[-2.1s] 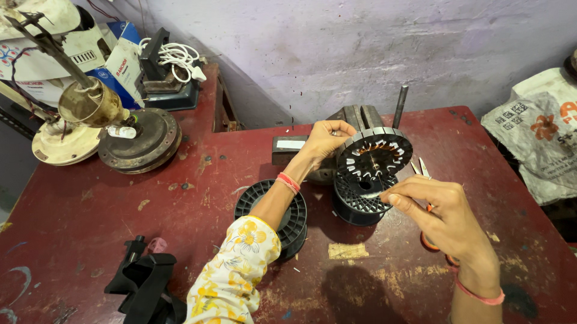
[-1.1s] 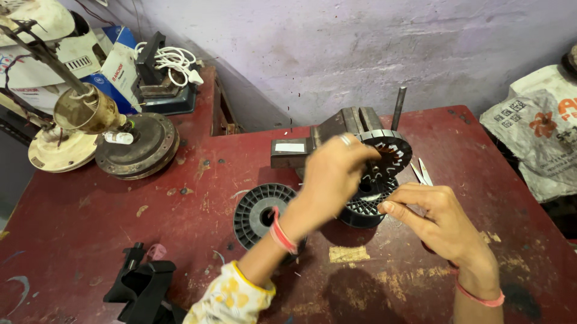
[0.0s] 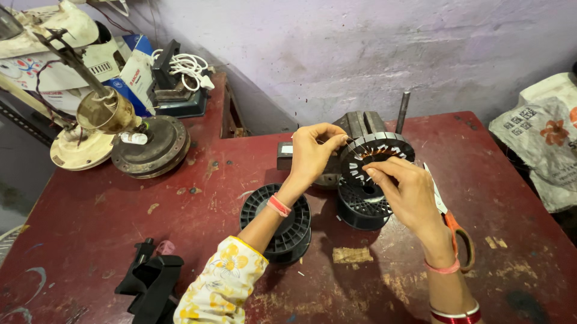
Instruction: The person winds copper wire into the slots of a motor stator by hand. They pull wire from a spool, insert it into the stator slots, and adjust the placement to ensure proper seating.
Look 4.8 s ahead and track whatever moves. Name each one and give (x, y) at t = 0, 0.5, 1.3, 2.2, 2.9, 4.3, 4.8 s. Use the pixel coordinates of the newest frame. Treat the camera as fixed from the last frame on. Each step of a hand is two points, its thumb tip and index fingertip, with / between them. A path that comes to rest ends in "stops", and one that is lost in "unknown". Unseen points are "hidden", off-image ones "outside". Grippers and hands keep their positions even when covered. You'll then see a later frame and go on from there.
thin copper wire: (359, 162) (361, 161) (361, 157) (361, 157) (385, 166) (387, 180) (387, 181)
left hand: (344, 135)/(346, 136) (344, 136)/(342, 137) (355, 126)/(353, 125) (361, 122)/(358, 127) (359, 141)/(357, 139) (356, 141)/(359, 142) (350, 122)/(348, 122)
right hand: (371, 170)/(370, 164) (372, 169)/(370, 163) (374, 170)/(370, 160) (374, 170)/(369, 160) (411, 169)/(405, 163) (416, 187)/(404, 197) (413, 190)/(402, 200)

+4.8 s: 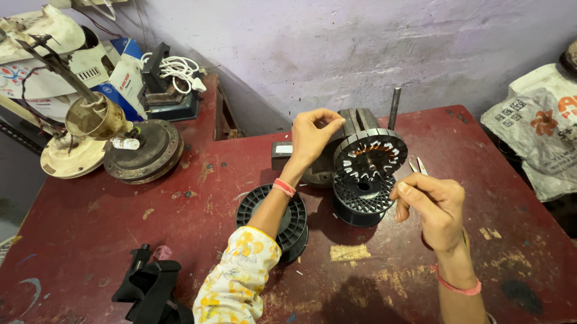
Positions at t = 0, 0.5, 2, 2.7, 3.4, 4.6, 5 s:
thin copper wire: (380, 178) (386, 189) (354, 164) (359, 161) (365, 164) (376, 179) (379, 181)
left hand: (341, 120)/(339, 120) (375, 202)/(380, 195) (334, 133)/(334, 128) (348, 120)/(346, 116) (352, 141)/(356, 134) (342, 144)/(345, 138) (344, 145)/(351, 140)
right hand: (405, 187)/(395, 197) (421, 183)/(406, 191) (363, 171)/(366, 167) (369, 171)/(367, 165) (393, 171)/(382, 176) (412, 176)/(399, 188) (414, 178)/(401, 191)

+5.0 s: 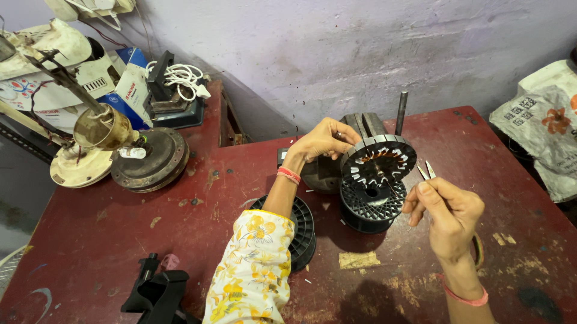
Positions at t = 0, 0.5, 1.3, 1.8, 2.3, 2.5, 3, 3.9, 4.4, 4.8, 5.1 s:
thin copper wire: (388, 187) (390, 186) (366, 173) (369, 174) (371, 176) (371, 175) (367, 180) (360, 164) stops
left hand: (350, 151)/(358, 146) (352, 123)/(353, 122) (377, 233)/(378, 232) (378, 254)/(389, 237) (378, 232)/(373, 227) (378, 227)/(373, 222) (359, 168)/(357, 173) (352, 134)/(352, 138) (354, 131)/(355, 133) (352, 131)/(353, 131) (352, 127)/(352, 129)
right hand: (424, 185)/(411, 198) (422, 186)/(410, 200) (354, 214)/(363, 206) (346, 229)/(360, 223) (390, 211)/(364, 196) (381, 215)/(369, 210) (378, 189)/(370, 195) (375, 169)/(376, 165) (372, 172)/(375, 167) stops

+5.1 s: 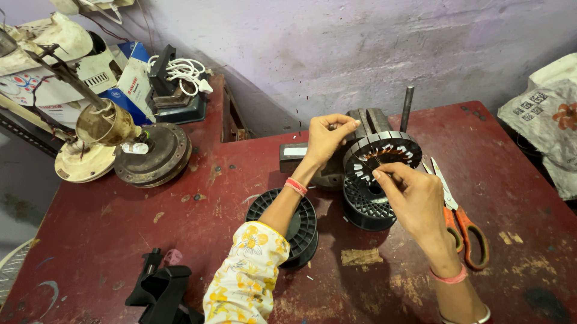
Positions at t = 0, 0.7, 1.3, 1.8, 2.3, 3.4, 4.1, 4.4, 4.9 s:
thin copper wire: (368, 164) (370, 165) (381, 169) (411, 184) (419, 190) (442, 208) (373, 157) (372, 157) (367, 164)
left hand: (356, 124)/(357, 125) (360, 129)/(360, 130) (361, 138)/(363, 136) (361, 142)/(363, 138) (357, 143)/(363, 141) (410, 194)/(414, 188) (374, 133)/(364, 150) (360, 126)/(359, 140) (356, 127)/(358, 135)
right hand: (377, 173)/(381, 169) (380, 171)/(383, 168) (437, 173)/(418, 185) (502, 187)/(477, 205) (523, 202)/(496, 225) (572, 230)/(528, 236) (384, 176)/(377, 168) (385, 169)/(381, 162) (379, 169)/(383, 165)

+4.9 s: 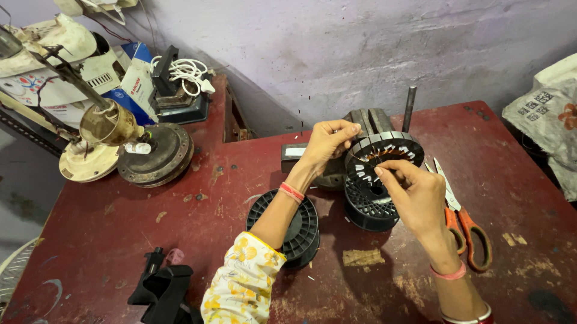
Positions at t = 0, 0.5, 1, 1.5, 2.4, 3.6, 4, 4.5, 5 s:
thin copper wire: (368, 164) (371, 164) (371, 164) (370, 162) (389, 163) (384, 168) (388, 179) (394, 183) (395, 183)
left hand: (356, 127)/(359, 134) (361, 129)/(363, 130) (363, 132)/(365, 132) (360, 128)/(362, 128) (365, 135)/(365, 134) (364, 145)/(358, 142) (363, 141)/(365, 136) (366, 155)/(367, 131) (372, 159)/(373, 129)
right hand: (380, 169)/(383, 165) (382, 169)/(384, 166) (382, 170)/(384, 167) (381, 172)/(382, 164) (412, 166)/(411, 167) (433, 174)/(423, 176) (429, 176)/(424, 177) stops

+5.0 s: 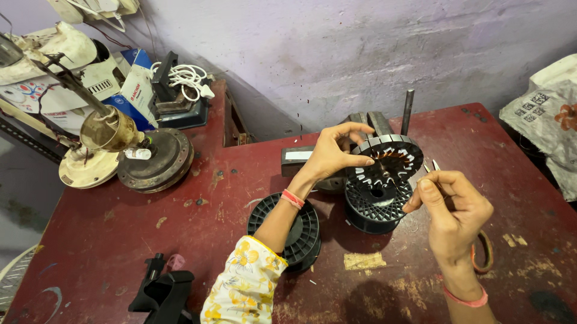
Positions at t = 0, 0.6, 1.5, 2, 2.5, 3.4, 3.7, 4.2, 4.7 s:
thin copper wire: (393, 187) (395, 188) (397, 187) (410, 198) (372, 174) (378, 166) (379, 165) (378, 167) (369, 171)
left hand: (370, 163)/(371, 133) (371, 166)/(374, 139) (373, 165)/(375, 142) (397, 208)/(408, 197) (376, 157)/(379, 169) (350, 129)/(350, 132) (354, 133)/(353, 136) (353, 136)/(353, 140) (351, 130)/(352, 133)
right hand: (426, 180)/(421, 181) (420, 181)/(415, 183) (415, 182)/(411, 183) (444, 182)/(437, 183) (378, 182)/(368, 176) (391, 173)/(391, 168) (392, 173)/(392, 168) (388, 176)/(389, 172) (389, 176)/(389, 172)

